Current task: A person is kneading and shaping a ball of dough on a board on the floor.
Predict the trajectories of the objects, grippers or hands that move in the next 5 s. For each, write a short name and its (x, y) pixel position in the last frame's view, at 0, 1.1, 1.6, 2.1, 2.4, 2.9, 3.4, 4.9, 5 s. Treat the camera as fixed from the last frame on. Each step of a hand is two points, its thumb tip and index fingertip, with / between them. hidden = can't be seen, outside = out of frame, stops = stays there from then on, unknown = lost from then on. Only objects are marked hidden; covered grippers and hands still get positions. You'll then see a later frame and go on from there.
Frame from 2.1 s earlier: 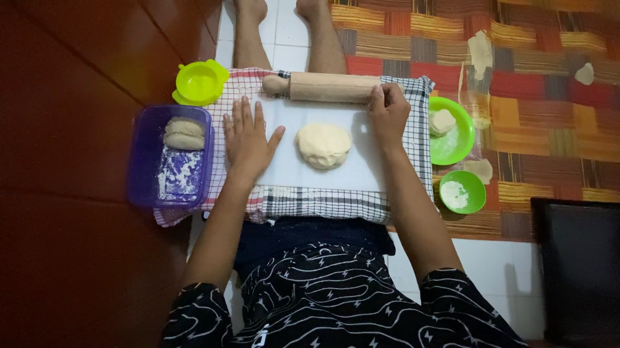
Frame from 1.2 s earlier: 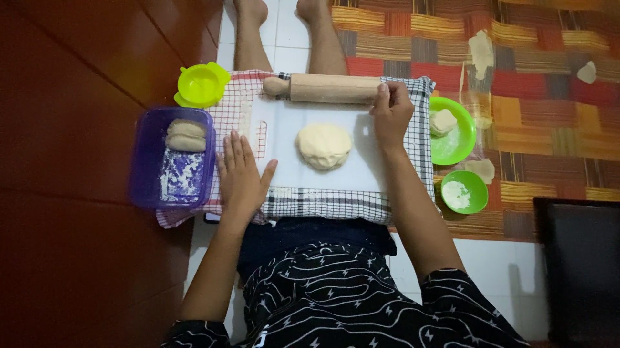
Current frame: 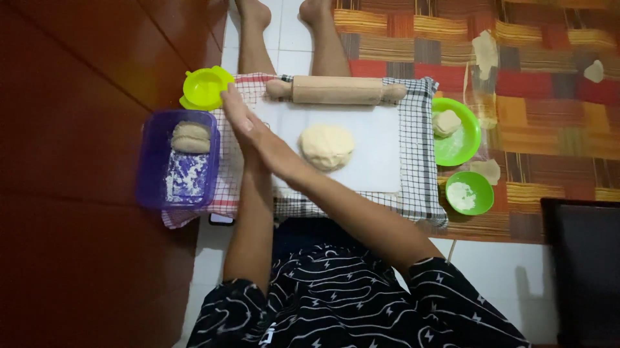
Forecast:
large pale dough ball: (326, 146) (310, 145) (318, 144) (320, 137) (317, 142) (328, 130) (338, 122) (325, 135) (327, 135)
left hand: (256, 106)/(242, 91) (310, 115)/(303, 128) (315, 122)/(324, 115) (300, 117)/(320, 114) (301, 116)/(320, 114) (306, 119)/(317, 110) (307, 121)/(314, 108) (332, 141)/(321, 110) (336, 149)/(323, 109)
right hand: (252, 121)/(252, 105) (306, 164)/(313, 126) (313, 160)/(317, 124) (314, 140)/(322, 123) (312, 166)/(316, 126) (327, 145)/(329, 120) (341, 131)/(346, 110) (341, 129)/(323, 110) (343, 120)/(324, 109)

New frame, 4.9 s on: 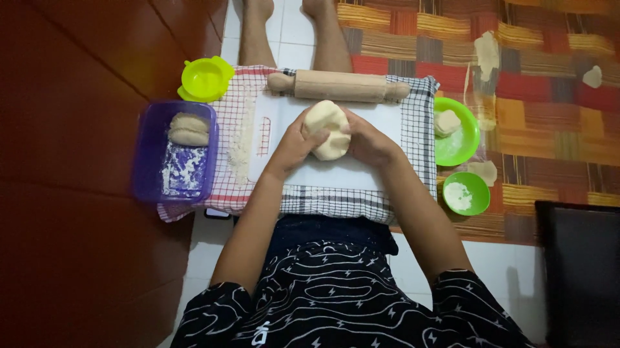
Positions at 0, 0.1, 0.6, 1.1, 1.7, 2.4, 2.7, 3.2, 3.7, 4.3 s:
large pale dough ball: (326, 130) (328, 131) (329, 138) (329, 131) (327, 126) (319, 112) (325, 101) (341, 99) (341, 102) (322, 105)
left hand: (333, 137)/(324, 105) (337, 145)/(326, 104) (341, 154)/(336, 114) (307, 113)/(316, 97) (325, 127)/(321, 102) (325, 121)/(311, 94) (330, 124)/(311, 80) (333, 112)/(328, 73) (316, 89)/(334, 78) (301, 90)/(317, 76)
right hand: (343, 125)/(325, 105) (345, 116)/(326, 104) (330, 133)/(323, 114) (331, 131)/(330, 103) (333, 125)/(339, 88) (321, 130)/(321, 97) (322, 117)/(327, 88) (373, 91)/(343, 82) (339, 118)/(343, 94) (314, 124)/(328, 95)

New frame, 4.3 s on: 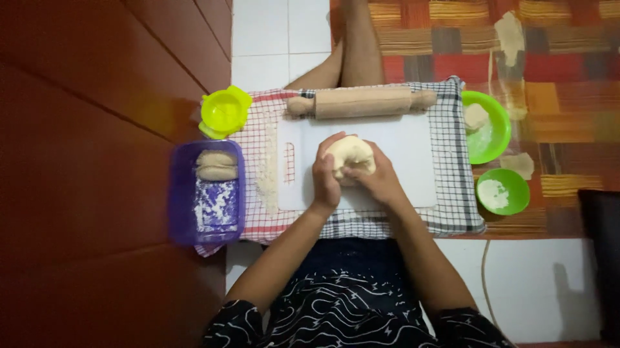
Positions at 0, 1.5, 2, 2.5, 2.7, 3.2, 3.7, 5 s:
large pale dough ball: (349, 159) (364, 165) (363, 172) (353, 171) (354, 170) (351, 175) (351, 167) (349, 167)
left hand: (327, 155)/(342, 133) (344, 164)/(338, 131) (376, 187)/(362, 150) (363, 177)/(354, 144) (360, 172)/(354, 143) (358, 175)/(348, 147) (364, 172)/(365, 138) (346, 148)/(358, 140)
right hand: (342, 176)/(353, 142) (370, 172)/(367, 144) (397, 159)/(362, 149) (349, 175)/(351, 158) (348, 177)/(351, 157) (373, 172)/(355, 147) (345, 179)/(344, 170) (342, 177)/(344, 164)

